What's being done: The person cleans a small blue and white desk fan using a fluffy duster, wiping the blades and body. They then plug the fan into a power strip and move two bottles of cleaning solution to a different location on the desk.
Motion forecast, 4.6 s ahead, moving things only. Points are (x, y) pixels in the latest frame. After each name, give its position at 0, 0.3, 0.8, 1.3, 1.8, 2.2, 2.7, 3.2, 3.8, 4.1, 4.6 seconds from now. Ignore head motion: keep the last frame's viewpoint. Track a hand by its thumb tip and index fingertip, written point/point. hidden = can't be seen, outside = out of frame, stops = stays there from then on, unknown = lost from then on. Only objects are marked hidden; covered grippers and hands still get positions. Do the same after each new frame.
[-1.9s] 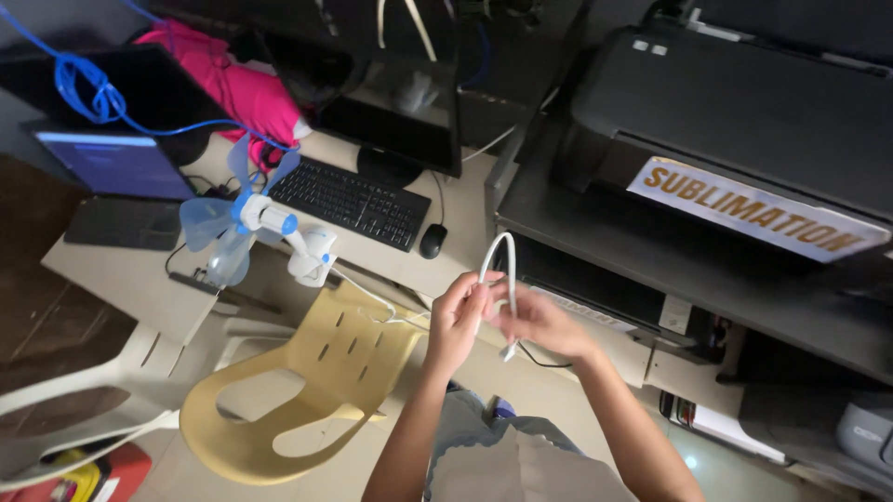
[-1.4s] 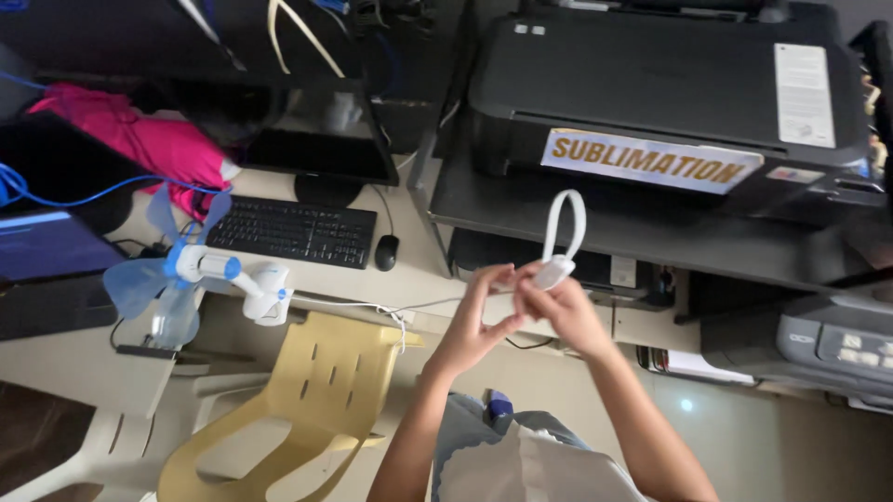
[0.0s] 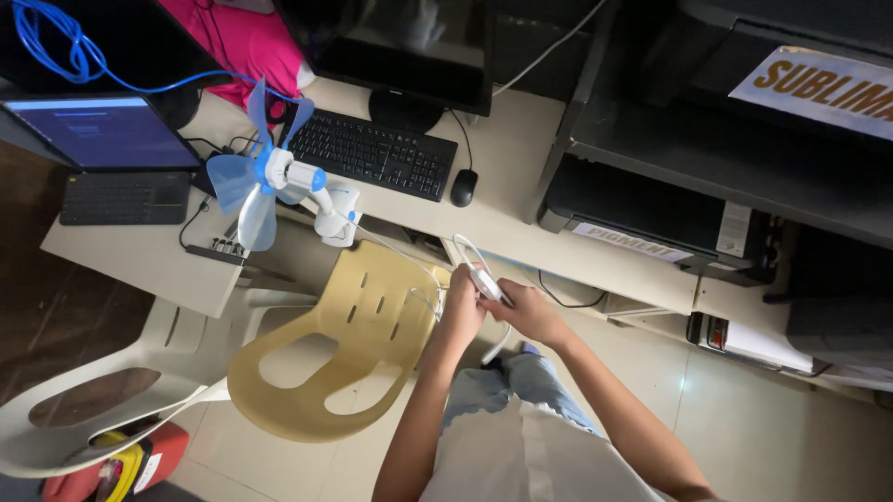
white fan power cord with inline switch: (484, 283) (541, 269) (569, 256) (501, 286) (553, 230) (576, 249) (582, 262) (666, 252) (605, 250) (537, 247) (521, 250)
left hand: (486, 293)/(482, 269) (450, 288)/(445, 285) (450, 285)/(447, 269) (457, 281)/(452, 268) (443, 284)/(438, 279) (443, 272)/(456, 266) (401, 257)/(400, 259) (362, 268)/(366, 266) (476, 292)/(484, 289) (471, 289)/(476, 284) (457, 263)/(464, 266)
right hand: (487, 307)/(493, 299) (523, 297)/(521, 293) (548, 273)/(542, 265) (493, 299)/(507, 294) (526, 246)/(518, 249) (549, 255)/(543, 263) (559, 270)/(554, 274) (633, 247)/(626, 258) (577, 235)/(571, 230) (519, 256)/(517, 262) (509, 264)/(506, 270)

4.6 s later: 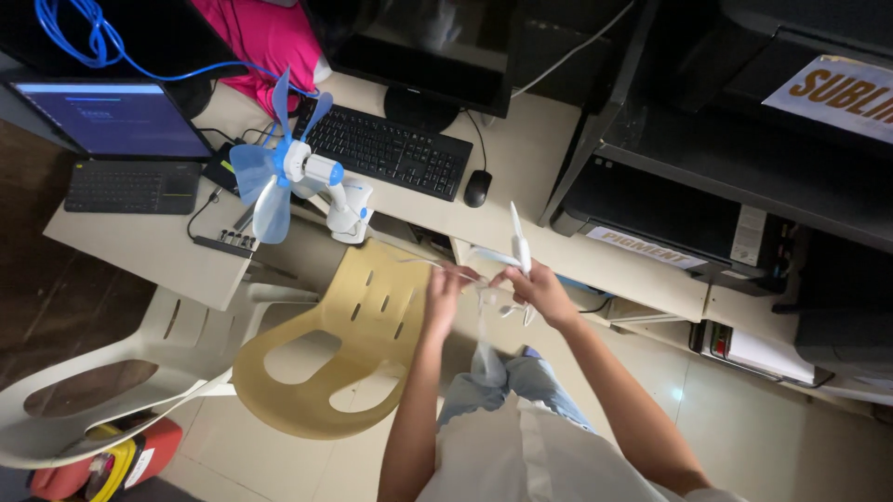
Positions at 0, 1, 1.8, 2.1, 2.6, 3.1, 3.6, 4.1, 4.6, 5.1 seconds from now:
white fan power cord with inline switch: (520, 254) (692, 254) (845, 319) outside outside outside outside (768, 283) (798, 299) (861, 290)
left hand: (457, 267)/(464, 270) (434, 281)/(446, 279) (527, 260)/(525, 262) (532, 250)/(533, 256) (663, 268)/(660, 261) (656, 245)/(652, 240) (675, 265)/(680, 259) (745, 272)/(757, 266) (676, 256)/(687, 252) (705, 263)/(686, 245)
right hand: (509, 268)/(506, 273) (664, 256)/(650, 270) (821, 311)/(791, 318) outside outside outside outside (781, 298)/(789, 284) (822, 306)/(828, 291) (866, 292)/(873, 282)

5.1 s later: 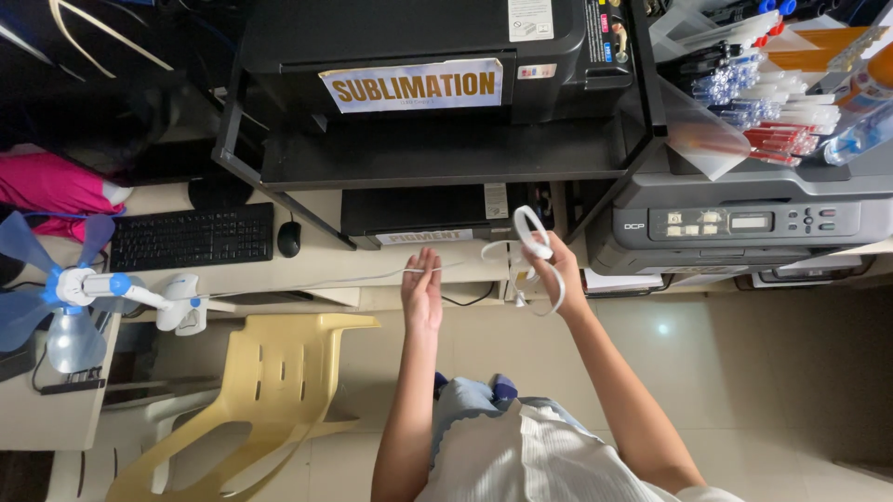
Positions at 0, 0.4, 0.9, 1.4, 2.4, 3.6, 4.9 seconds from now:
white fan power cord with inline switch: (537, 250) (583, 245) (568, 271) (627, 277) (670, 283) (799, 269) (840, 256)
left hand: (427, 266)/(416, 253) (482, 268)/(479, 260) (492, 243)/(494, 226) (482, 238)/(497, 248) (619, 248)/(624, 249) (666, 244)/(683, 259) (830, 251)/(831, 249)
right hand: (522, 254)/(526, 244) (572, 256)/(576, 240) (561, 286)/(570, 278) (645, 263)/(625, 270) (703, 316)/(712, 291) (821, 253)/(835, 253) (855, 256)/(827, 250)

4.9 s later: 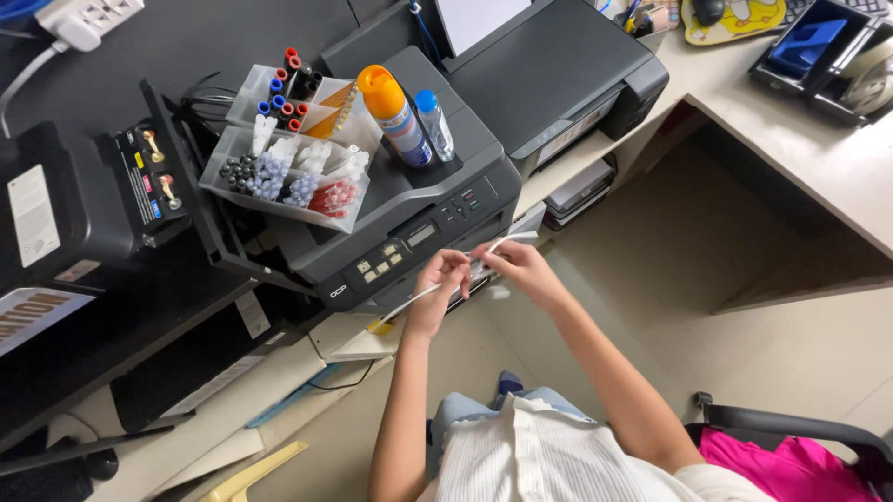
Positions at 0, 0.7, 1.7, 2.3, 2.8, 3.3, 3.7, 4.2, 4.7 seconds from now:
white fan power cord with inline switch: (477, 265) (538, 243) (554, 181) (350, 223) (115, 241) (65, 391) (206, 277) (255, 231) (280, 247)
left hand: (462, 267)/(466, 263) (457, 270)/(481, 263) (539, 249)/(551, 247) (379, 298)/(385, 276) (137, 307)/(148, 286) outside/(20, 245) outside/(14, 134) (49, 99)/(90, 116) (223, 149)/(230, 145)
right hand: (487, 261)/(475, 259) (577, 226)/(565, 230) (597, 239)/(585, 251) (467, 252)/(459, 253) (330, 310)/(334, 309) (186, 226)/(183, 225) (162, 255)/(159, 256) outside outside

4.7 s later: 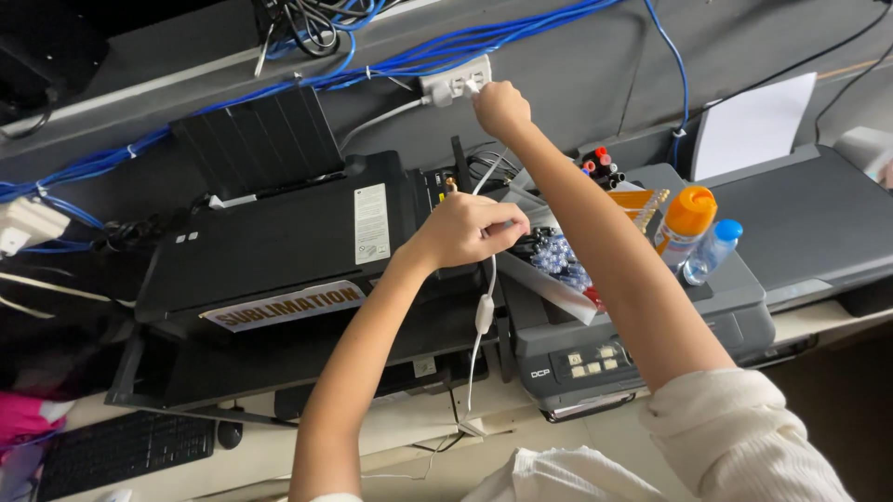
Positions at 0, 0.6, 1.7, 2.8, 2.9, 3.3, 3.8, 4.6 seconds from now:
white fan power cord with inline switch: (484, 314) (502, 335) (453, 413) (460, 413) (431, 425) (460, 416) (454, 439) (495, 416)
left hand: (521, 231)/(521, 228) (539, 249)/(536, 246) (441, 418)/(447, 410) outside outside/(298, 500) outside (347, 443)/(353, 431) (398, 463)/(389, 447)
right hand: (473, 96)/(488, 107) (473, 110)/(487, 120) (435, 303)/(449, 295) outside outside (390, 402)/(388, 400) (368, 461)/(368, 450) (422, 437)/(421, 420)

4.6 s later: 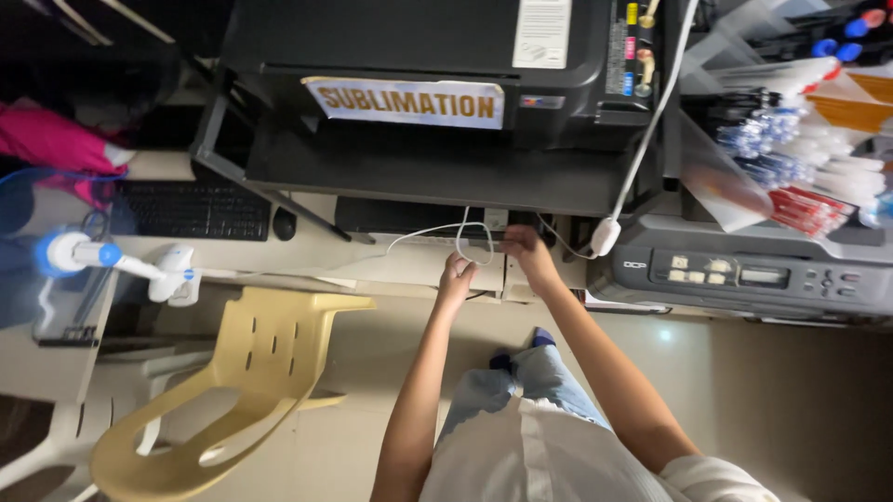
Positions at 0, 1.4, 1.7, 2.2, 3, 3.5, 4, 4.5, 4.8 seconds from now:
white fan power cord with inline switch: (604, 236) (688, 225) stops
spray can with orange cap: outside outside outside outside outside (594, 353) (344, 411) (222, 344) (199, 286)
small clear bottle with blue cap: outside outside outside outside outside (631, 333) (401, 398) (284, 345) (259, 272)
left hand: (474, 263)/(463, 250) outside (877, 148)/(864, 95) outside/(872, 117) outside/(863, 203) (594, 347)/(555, 308) (388, 386)/(345, 364) (277, 331)/(239, 319) (252, 290)/(231, 269)
right hand: (510, 244)/(510, 230) outside outside outside outside (615, 338)/(627, 289) (404, 400)/(389, 357) (301, 357)/(288, 328) (275, 286)/(263, 263)

